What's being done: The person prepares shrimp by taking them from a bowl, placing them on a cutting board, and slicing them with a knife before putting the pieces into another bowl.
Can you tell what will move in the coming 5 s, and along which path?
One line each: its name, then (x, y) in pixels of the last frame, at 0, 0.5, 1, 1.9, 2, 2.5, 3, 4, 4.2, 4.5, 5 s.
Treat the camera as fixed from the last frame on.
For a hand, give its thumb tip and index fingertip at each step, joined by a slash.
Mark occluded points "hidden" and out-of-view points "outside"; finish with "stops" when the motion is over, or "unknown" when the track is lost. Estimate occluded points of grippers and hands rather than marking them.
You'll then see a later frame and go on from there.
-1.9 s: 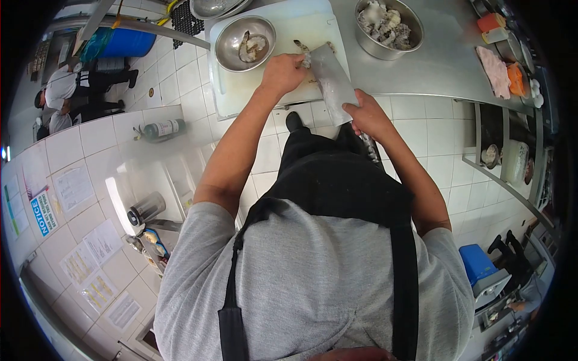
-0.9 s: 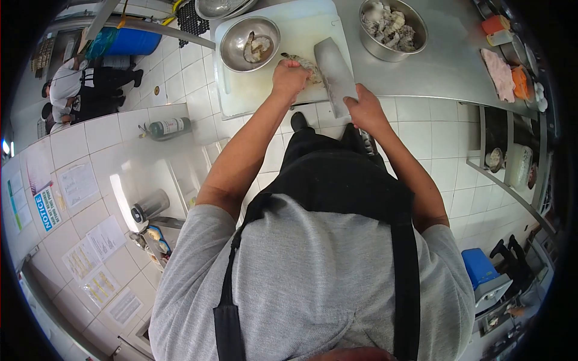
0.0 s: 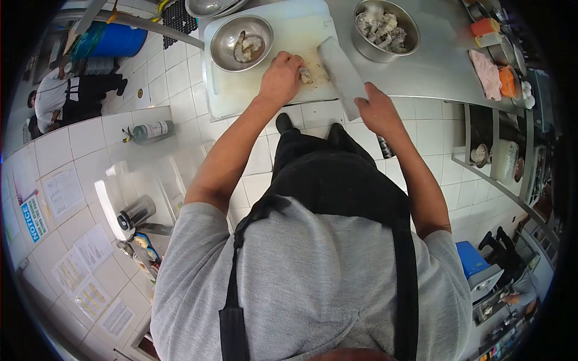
steel cleaver: (344, 79) (335, 80) (335, 71) (319, 65) (320, 72) (315, 65) (313, 63) (312, 74) (313, 82) (304, 75) (302, 76)
raw tail-on shrimp: (303, 71) (297, 38) (305, 72) (309, 73) (308, 72) (307, 71) (305, 72) (302, 77) (301, 79) stops
left hand: (295, 73)/(300, 65) (297, 42)/(302, 36) (301, 78)/(297, 78) (308, 77)/(307, 69) (307, 77)/(305, 69) (305, 77)/(302, 69) (302, 78)/(299, 72) (299, 82)/(295, 77) (296, 84)/(294, 77) (297, 84)/(292, 80) (296, 84)/(291, 81)
right hand: (360, 99)/(367, 91) (352, 100)/(359, 93) (355, 101)/(359, 89) (350, 94)/(348, 84) (353, 102)/(351, 91) (350, 95)/(346, 85) (348, 92)/(345, 83) (347, 101)/(345, 93) (348, 110)/(346, 102) (338, 100)/(335, 92) (335, 101)/(332, 93)

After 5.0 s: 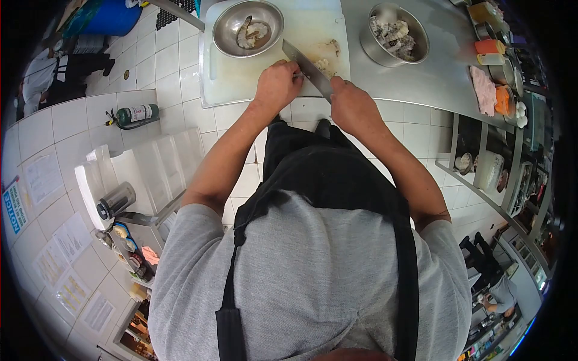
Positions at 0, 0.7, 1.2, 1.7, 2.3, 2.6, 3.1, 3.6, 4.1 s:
steel cleaver: (310, 70) (309, 74) (310, 79) (331, 59) (335, 55) (329, 56) stops
raw tail-on shrimp: (302, 73) (314, 67) (314, 67) (313, 68) (302, 62) (403, 21) hidden hidden hidden
raw tail-on shrimp: (242, 35) (242, 35) (242, 35) (242, 35) (242, 35) (242, 35) (242, 35) (251, 25) (253, 28)
left hand: (301, 77)/(295, 74) (297, 79)/(291, 76) (294, 80)/(290, 77) (306, 75)/(301, 69) (312, 54)/(313, 54) (390, 2)/outside outside (250, 40)/(244, 36) (245, 35)/(241, 34)
right hand: (341, 99)/(338, 91) (339, 104)/(337, 95) (338, 107)/(340, 101) (349, 89)/(354, 83) (354, 88)/(357, 80) (351, 91)/(353, 81) stops

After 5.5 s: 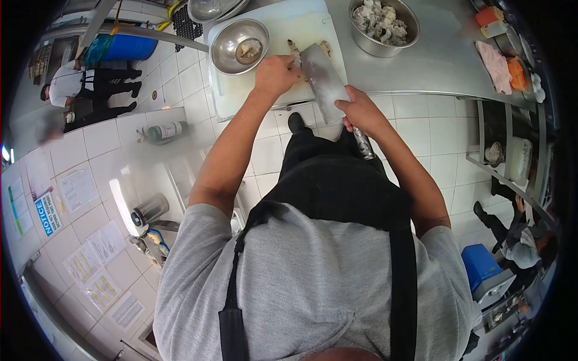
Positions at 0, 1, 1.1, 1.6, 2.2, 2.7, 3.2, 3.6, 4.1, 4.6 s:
steel cleaver: (326, 83) (325, 79) (322, 86) (324, 72) (315, 70) (307, 62) (305, 64) (303, 66) stops
raw tail-on shrimp: (297, 60) (292, 67) (292, 67) (292, 78) (303, 68) (304, 68) (301, 72) (300, 73) (298, 75) (296, 76)
left hand: (297, 69)/(292, 58) (298, 71)/(284, 69) (299, 71)/(285, 70) (288, 82)/(286, 74) (301, 78)/(294, 76) (305, 74)/(302, 66) (302, 80)/(297, 71) (300, 79)/(297, 71) (298, 81)/(294, 73) (296, 81)/(292, 75)
right hand: (336, 102)/(339, 96) (335, 101)/(341, 99) (335, 103)/(341, 97) (348, 93)/(351, 86) (348, 101)/(346, 92) (341, 89)/(338, 81) (340, 90)/(337, 81) (337, 91)/(334, 82) stops

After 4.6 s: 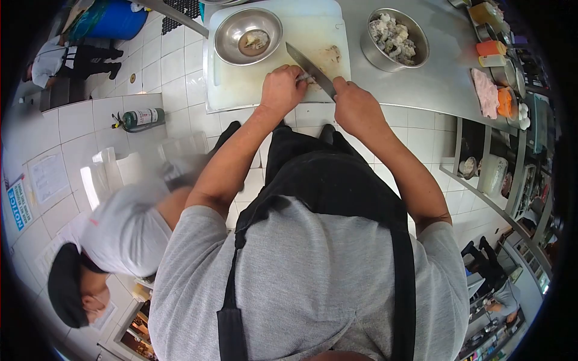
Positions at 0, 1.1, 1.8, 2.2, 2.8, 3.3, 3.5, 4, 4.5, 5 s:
steel cleaver: (312, 70) (300, 79) (344, 66) (337, 65) (334, 66) (338, 95) (336, 99) (332, 100) (326, 90) (333, 83)
raw tail-on shrimp: (303, 77) (306, 75) (406, 27) hidden hidden hidden hidden hidden hidden hidden
raw tail-on shrimp: (256, 40) (256, 40) (256, 40) (257, 38) (287, 30) (306, 71) (307, 68) (305, 69) stops
left hand: (302, 82)/(299, 75) (293, 86)/(288, 81) outside (249, 44)/(243, 38) (284, 41)/(280, 36) (307, 80)/(299, 72) (307, 81)/(301, 68) (307, 82)/(299, 68) (307, 80)/(297, 71) (309, 79)/(296, 74)
right hand: (344, 101)/(341, 92) (331, 108)/(330, 100) (360, 99)/(363, 91) (354, 98)/(360, 92) (354, 104)/(356, 95) (348, 118)/(348, 115) (346, 120)/(344, 116) (342, 120)/(342, 116) (333, 111)/(336, 105) (338, 104)/(343, 104)

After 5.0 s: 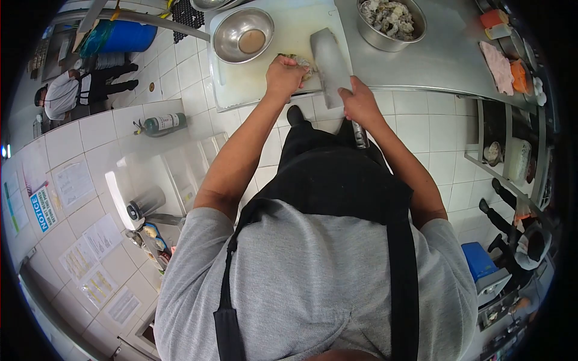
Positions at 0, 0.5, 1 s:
steel cleaver: (331, 69) (348, 65) (344, 69)
left hand: (308, 68)/(295, 65) (296, 70)/(295, 63) (296, 64)/(293, 60)
right hand: (339, 89)/(345, 89) (362, 85)/(369, 79) (360, 96)/(366, 89)

